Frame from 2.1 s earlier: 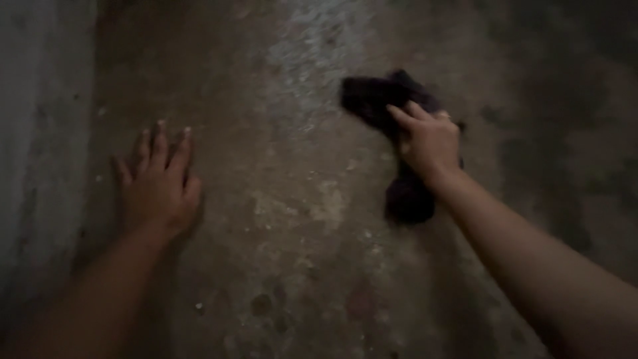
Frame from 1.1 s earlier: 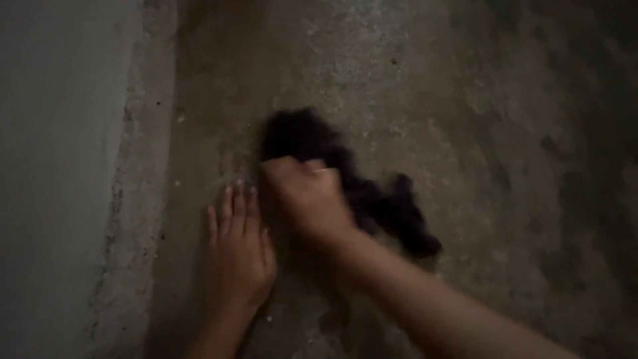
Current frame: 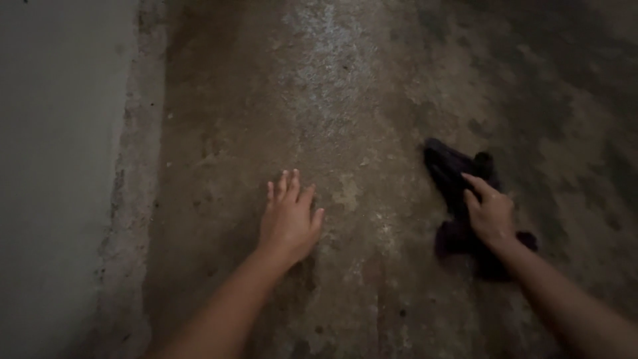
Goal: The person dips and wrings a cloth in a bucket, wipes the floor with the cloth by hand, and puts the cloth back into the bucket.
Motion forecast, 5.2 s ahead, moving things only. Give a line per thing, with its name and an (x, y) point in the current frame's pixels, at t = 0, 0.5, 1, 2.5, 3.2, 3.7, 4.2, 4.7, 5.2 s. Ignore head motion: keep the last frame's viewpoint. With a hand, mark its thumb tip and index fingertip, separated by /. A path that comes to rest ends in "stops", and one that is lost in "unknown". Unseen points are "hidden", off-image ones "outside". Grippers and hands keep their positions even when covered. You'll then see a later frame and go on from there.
dark purple cloth: (467, 204) (344, 220) (314, 221) (352, 195) (343, 199) (325, 196) (217, 205) (146, 191) (133, 112)
left hand: (320, 210)/(308, 183) (334, 185)/(323, 181) (323, 155)/(319, 181) (256, 203)/(260, 188) (250, 188)/(255, 182) (240, 230)/(225, 191) (166, 246)/(133, 206) (173, 263)/(116, 230) (178, 259)/(113, 230)
right hand: (467, 190)/(465, 169) (388, 172)/(376, 164) (378, 186)/(379, 175) (244, 237)/(247, 231) (338, 212)/(344, 208) (294, 235)/(293, 181) (174, 245)/(147, 210) (151, 199)/(106, 215) (127, 150)/(91, 118)

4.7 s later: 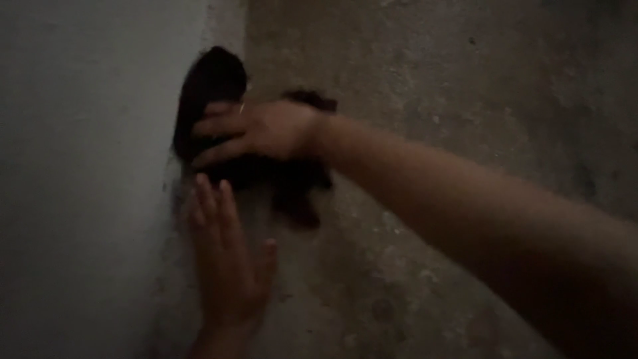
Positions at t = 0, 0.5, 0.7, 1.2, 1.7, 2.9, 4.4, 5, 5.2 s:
dark purple cloth: (244, 140) (237, 45) (226, 109) (223, 211) (473, 163) (587, 161) outside outside outside
left hand: (273, 228)/(220, 179) (277, 224)/(215, 178) (239, 229)/(191, 184) (324, 179)/(304, 134) (391, 189)/(366, 133) (499, 180)/(472, 133) (496, 203)/(485, 158) (485, 204)/(479, 166) (479, 208)/(476, 169)
right hand: (244, 149)/(200, 156) (221, 88)/(192, 45) (217, 164)/(185, 141) (245, 278)/(225, 258) (508, 213)/(470, 183) (589, 179)/(575, 162) outside (603, 295)/(605, 260) outside

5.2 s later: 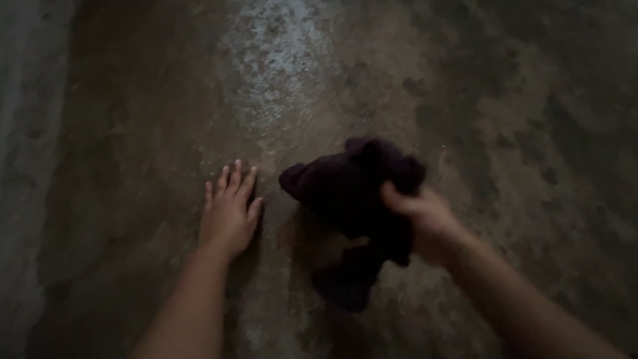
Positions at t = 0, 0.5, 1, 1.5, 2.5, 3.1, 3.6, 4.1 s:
dark purple cloth: (359, 204) (352, 189) (327, 127) (411, 130) (302, 82) (430, 120) (394, 182) (366, 167)
left hand: (261, 199)/(252, 168) (260, 192)/(248, 161) (250, 199)/(237, 162) (251, 195)/(238, 161) (264, 197)/(252, 160) (255, 195)/(240, 160) (282, 169)/(271, 147) (330, 144)/(323, 130)
right hand: (380, 183)/(372, 178) (341, 221)/(319, 196) (319, 140)/(287, 129) (420, 154)/(401, 135) (284, 91)/(253, 71) (430, 133)/(408, 106) (373, 230)/(345, 199) (313, 196)/(305, 181)

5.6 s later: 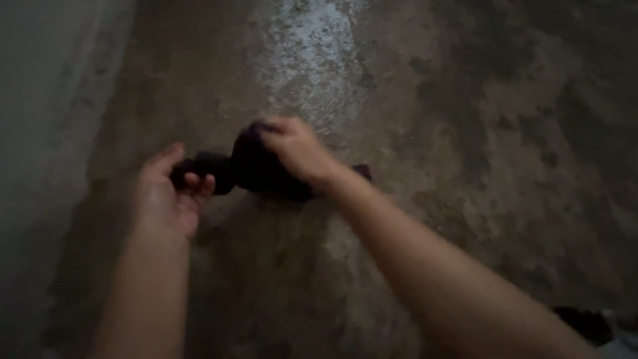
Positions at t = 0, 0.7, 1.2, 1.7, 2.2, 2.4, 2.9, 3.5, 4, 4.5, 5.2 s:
dark purple cloth: (259, 168) (284, 197) (276, 185) (385, 202) (383, 186) (357, 187) (256, 160) (485, 182) (336, 146) (312, 139) (432, 198)
left hand: (176, 153)/(177, 150) (250, 185)/(238, 161) (263, 208)/(267, 171) (368, 219)/(378, 183) (257, 190)/(234, 158) (248, 192)/(231, 161) (232, 188)/(201, 152) (297, 192)/(278, 147) (302, 199)/(269, 149) (287, 208)/(246, 159) (275, 208)/(253, 171)
right hand: (258, 139)/(250, 141) (298, 167)/(305, 138) (270, 211)/(270, 164) (386, 216)/(387, 180) (362, 214)/(371, 180) (339, 213)/(338, 181) (256, 197)/(241, 171) (472, 192)/(477, 169) (332, 179)/(326, 156) (322, 169)/(312, 147) (427, 227)/(420, 201)

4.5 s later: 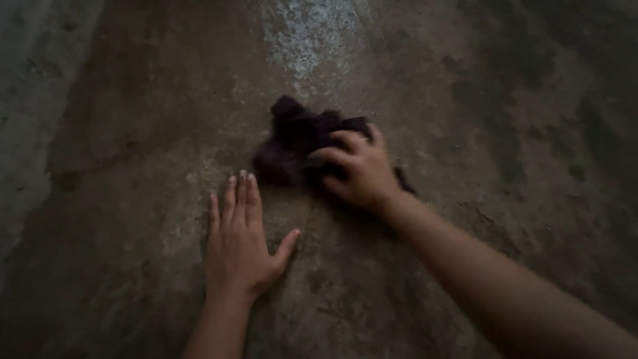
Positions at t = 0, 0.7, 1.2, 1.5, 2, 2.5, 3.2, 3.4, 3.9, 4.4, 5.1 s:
dark purple cloth: (319, 148) (441, 210) (331, 218) (227, 191) (136, 189) (262, 133) (188, 166) (141, 154) (285, 130) (450, 218) (337, 218)
left hand: (297, 228)/(247, 173) (279, 227)/(252, 184) (232, 217)/(193, 177) (190, 226)/(143, 182) (170, 226)/(81, 205) (234, 221)/(186, 176) (198, 225)/(149, 177) (192, 227)/(98, 192) (211, 231)/(166, 193) (278, 240)/(254, 209) (301, 214)/(270, 180)
right hand: (329, 180)/(320, 156) (435, 238)/(429, 212) (324, 258)/(310, 235) (220, 241)/(200, 221) (123, 227)/(99, 220) (290, 160)/(269, 138) (186, 204)/(166, 188) (128, 201)/(107, 186) (312, 161)/(294, 138) (440, 239)/(435, 213) (314, 255)/(298, 230)

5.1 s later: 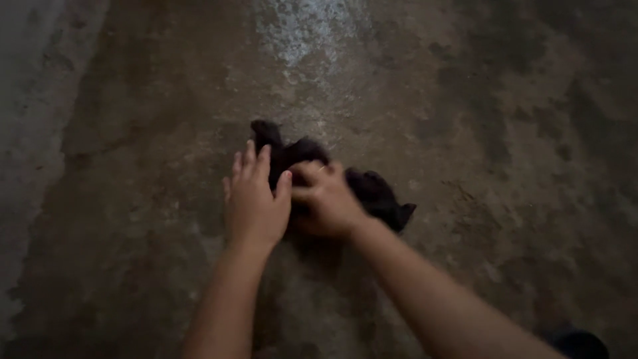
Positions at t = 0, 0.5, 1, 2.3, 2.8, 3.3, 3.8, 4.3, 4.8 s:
dark purple cloth: (319, 179) (472, 165) (369, 204) (409, 178) (400, 178) (405, 187) (398, 199) (381, 175) (375, 155)
left hand: (286, 173)/(260, 146) (294, 189)/(283, 159) (304, 180)/(292, 153) (393, 232)/(394, 186) (387, 220)/(381, 188) (387, 224)/(378, 190) (353, 187)/(356, 184) (321, 196)/(318, 167) (321, 187)/(308, 152)
right hand: (302, 216)/(287, 193) (467, 175)/(468, 155) (347, 229)/(340, 200) (533, 190)/(536, 192) (396, 196)/(398, 192) (400, 258)/(408, 231) (421, 233)/(414, 223) (319, 242)/(333, 196) (347, 192)/(350, 151)

